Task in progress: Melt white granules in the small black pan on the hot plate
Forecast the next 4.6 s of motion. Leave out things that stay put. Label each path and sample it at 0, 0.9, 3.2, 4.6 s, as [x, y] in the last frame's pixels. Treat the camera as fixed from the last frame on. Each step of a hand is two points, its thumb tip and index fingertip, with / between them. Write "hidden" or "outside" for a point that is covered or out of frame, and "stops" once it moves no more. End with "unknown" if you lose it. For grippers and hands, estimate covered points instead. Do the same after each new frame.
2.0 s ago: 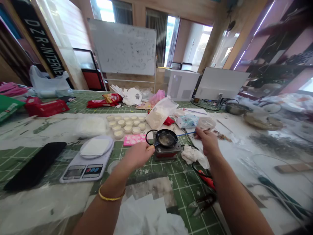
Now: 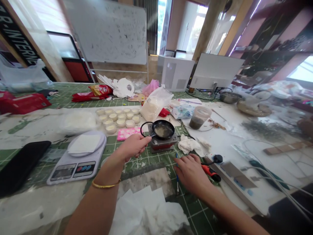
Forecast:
small black pan with wooden handle: [163, 130] [144, 113] [116, 134] [121, 137]
thin blue paintbrush: [177, 178] [177, 169] stops
left hand: [152, 137]/[145, 147] [133, 124]/[126, 134] [100, 155]/[97, 169] [112, 153]/[110, 164]
right hand: [177, 166]/[174, 163] [168, 160]/[163, 154] [220, 159]/[216, 159] [151, 188]/[144, 184]

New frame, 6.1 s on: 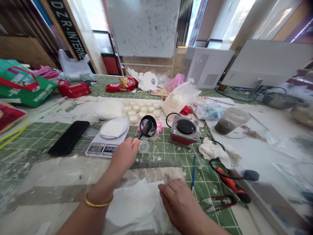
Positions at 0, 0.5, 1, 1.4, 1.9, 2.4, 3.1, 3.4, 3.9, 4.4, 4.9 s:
small black pan with wooden handle: [148, 127] [153, 127] [156, 129] [157, 130] [157, 130] [156, 129] [155, 129] [154, 129] [146, 122] [145, 119] [157, 139]
crumpled white tissue: [181, 222] [181, 222] [181, 222] [181, 222] [181, 222] [181, 222] [181, 222] [181, 222] [181, 222] [166, 226] [197, 162]
left hand: [138, 140]/[135, 146] [142, 145]/[137, 147] [144, 148]/[139, 149] [145, 148]/[139, 151] [145, 148]/[139, 151] [144, 148]/[139, 151] [143, 148]/[138, 151] [143, 147]/[140, 151] [139, 142]/[140, 151] [142, 141]/[141, 151] [153, 166]/[150, 179]
right hand: [166, 194]/[159, 191] [166, 194]/[159, 191] [167, 191]/[160, 186] [166, 192]/[160, 187] [165, 191]/[160, 186] [166, 191]/[160, 186] [166, 190]/[160, 185] [172, 186]/[165, 181] [184, 168]/[181, 169] outside/[161, 212] [196, 161]/[199, 153]

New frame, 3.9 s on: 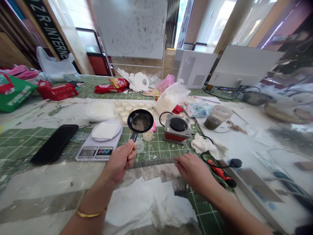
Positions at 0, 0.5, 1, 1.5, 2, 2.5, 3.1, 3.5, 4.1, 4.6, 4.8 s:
small black pan with wooden handle: [140, 121] [140, 118] [152, 137] [167, 158] [166, 161] [158, 147] [155, 145] [158, 146] [159, 153] [144, 140] [143, 140]
crumpled white tissue: [180, 213] [165, 216] [189, 154] [162, 135] [163, 145] [170, 172] [156, 178] [155, 173] [168, 145] [182, 117] [179, 119]
left hand: [134, 141]/[136, 150] [137, 140]/[137, 149] [150, 162]/[148, 175] [168, 191]/[160, 204] [171, 200]/[163, 206] [164, 202]/[153, 208] [167, 199]/[153, 207] [174, 198]/[159, 205] [176, 201]/[163, 206] [166, 175]/[153, 186] [164, 175]/[151, 185]
right hand: [178, 163]/[175, 164] [160, 227]/[159, 206] [189, 154]/[191, 146] [171, 141]/[168, 137] [169, 143]/[164, 138] [168, 168]/[165, 170] [164, 175]/[158, 170] [165, 168]/[155, 165] [165, 146]/[164, 153] [188, 118]/[184, 118] [186, 122]/[183, 123]

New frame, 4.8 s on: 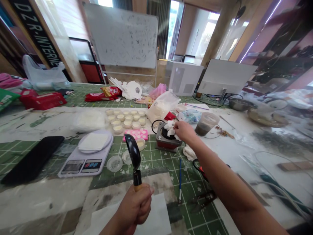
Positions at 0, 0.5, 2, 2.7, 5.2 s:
small black pan with wooden handle: [133, 151] [134, 153] [170, 131] stops
crumpled white tissue: [170, 127] [163, 129] hidden [171, 205] [171, 205]
left hand: [155, 188]/[141, 201] [155, 188]/[142, 201] [174, 146]/[168, 157] [139, 132]/[144, 136] [143, 149]/[140, 140]
right hand: [177, 130]/[174, 131] [168, 128]/[163, 127] [176, 223]/[171, 229] [185, 169]/[181, 158] unknown

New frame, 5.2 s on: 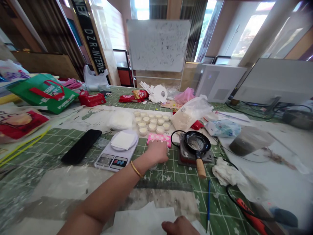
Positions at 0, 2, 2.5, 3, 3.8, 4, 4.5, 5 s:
small clear plastic tealight cup: [164, 155] [170, 127] stops
left hand: [167, 157]/[164, 146] [170, 132]/[169, 126] [148, 151]/[149, 138] [148, 169]/[158, 147] unknown

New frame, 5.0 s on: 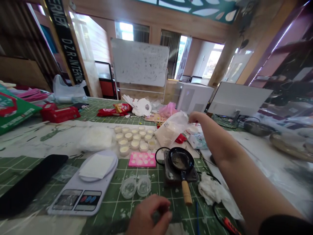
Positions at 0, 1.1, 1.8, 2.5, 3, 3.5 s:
small metal spoon: hidden [186, 120] [188, 122] [202, 123] [200, 134] [188, 152]
left hand: [169, 208]/[172, 207] [160, 191]/[161, 178] [159, 191]/[160, 178] [159, 192]/[160, 179] [162, 196]/[162, 182] [162, 197]/[163, 184]
right hand: [185, 117]/[186, 118] [183, 118]/[182, 120] [188, 119]/[188, 121] [205, 118]/[203, 121] [216, 135]/[213, 135] [201, 146]/[199, 149]

